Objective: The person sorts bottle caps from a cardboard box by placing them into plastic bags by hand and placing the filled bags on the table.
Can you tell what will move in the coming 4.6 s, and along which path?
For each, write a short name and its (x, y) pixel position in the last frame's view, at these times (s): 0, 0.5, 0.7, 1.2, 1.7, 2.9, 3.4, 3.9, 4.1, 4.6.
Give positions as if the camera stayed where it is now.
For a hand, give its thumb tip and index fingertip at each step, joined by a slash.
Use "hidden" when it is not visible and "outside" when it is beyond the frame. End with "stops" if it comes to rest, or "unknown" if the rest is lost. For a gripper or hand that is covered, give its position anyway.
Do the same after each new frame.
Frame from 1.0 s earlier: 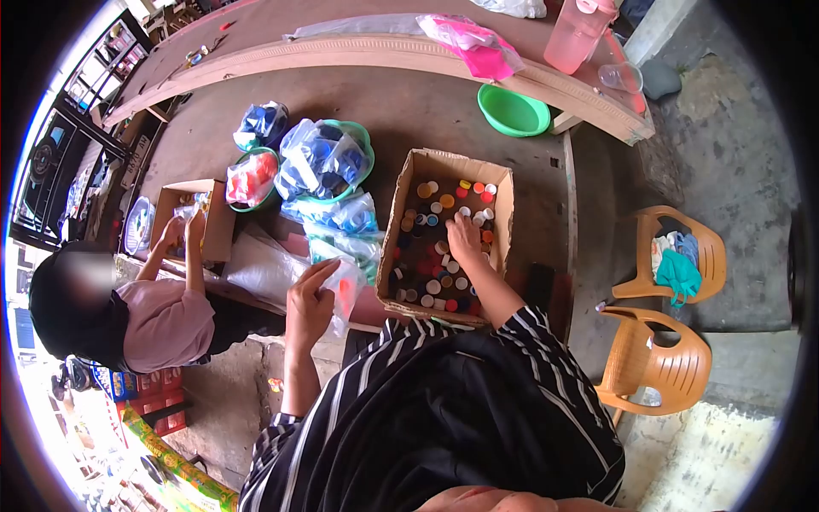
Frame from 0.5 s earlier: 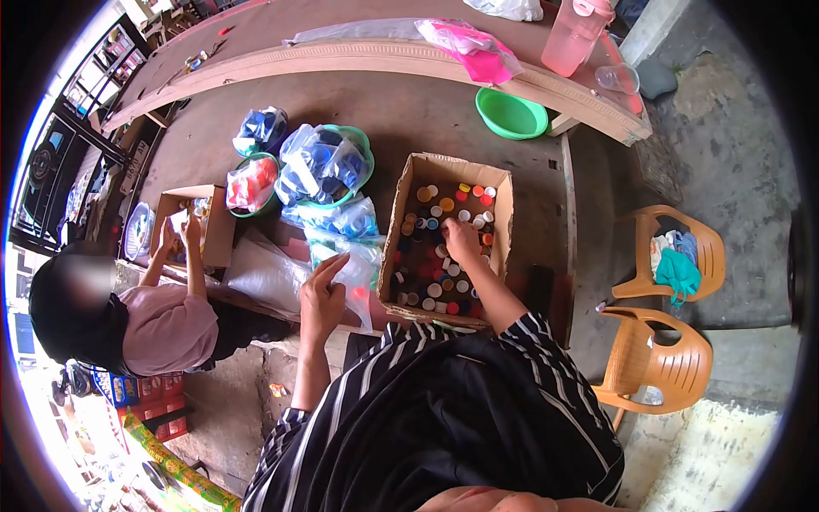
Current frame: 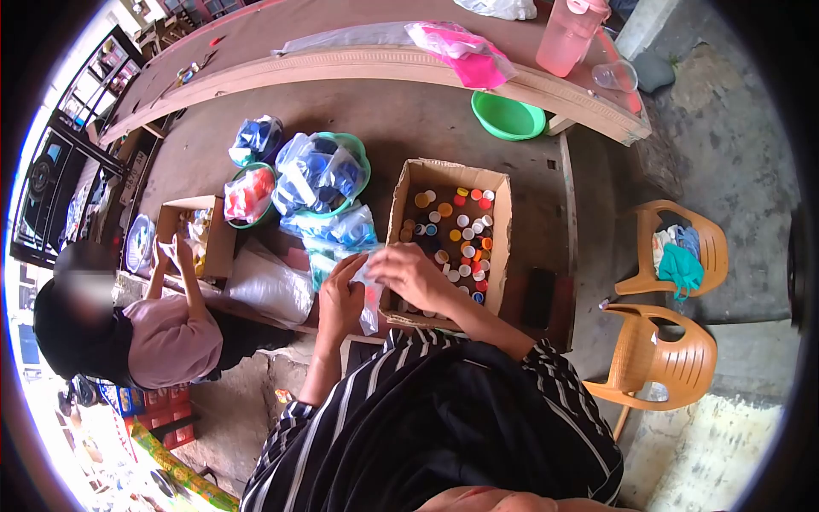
small clear plastic bag: (370, 292) (368, 281) (370, 275) (376, 271) (371, 278) (371, 305) (350, 311) (352, 310) (359, 305) (355, 295)
red bottle cap: (476, 195) (469, 201) (467, 204) (460, 210) hidden (373, 295) hidden hidden hidden hidden
white bottle cap: (485, 204) hidden hidden hidden (458, 184) hidden hidden hidden hidden hidden
red bottle cap: hidden hidden hidden hidden hidden hidden hidden hidden (433, 261) (351, 303)
left hand: (352, 285)/(364, 256) (349, 284)/(360, 255) (351, 278)/(363, 249) (356, 273)/(370, 246) (353, 281)/(365, 255) (358, 303)/(360, 272) (330, 318)/(333, 285) (335, 319)/(339, 287) (342, 314)/(348, 282) (338, 300)/(348, 268)
right hand: (383, 278)/(374, 274) (476, 195)/(477, 193) (468, 202)/(471, 199) (460, 211)/(465, 201) (463, 190)/(462, 182) (378, 307)/(369, 289) (472, 259)/(469, 257) (474, 254)/(474, 249) (439, 256)/(442, 251) (443, 246)/(443, 241)

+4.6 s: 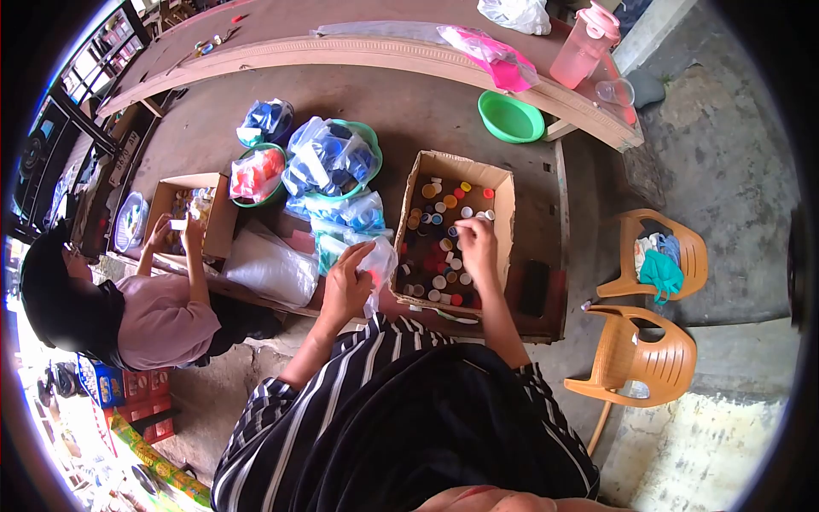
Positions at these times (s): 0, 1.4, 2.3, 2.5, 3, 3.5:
small clear plastic bag: (377, 269) (366, 249) (375, 253) (387, 254) (370, 261) (362, 278)
red-orange bottle cap: hidden hidden (461, 228) (419, 231) (390, 255) (362, 278)
left hand: (360, 274)/(372, 242) (350, 252)/(363, 225) (360, 260)/(373, 234) (370, 261)/(383, 235) (351, 269)/(365, 240) (348, 288)/(358, 258)
right hand: (458, 229)/(459, 225) (449, 235)/(451, 229) (456, 231)/(460, 223) (415, 240)/(421, 223) (456, 256)/(458, 253) (463, 259)/(464, 250)

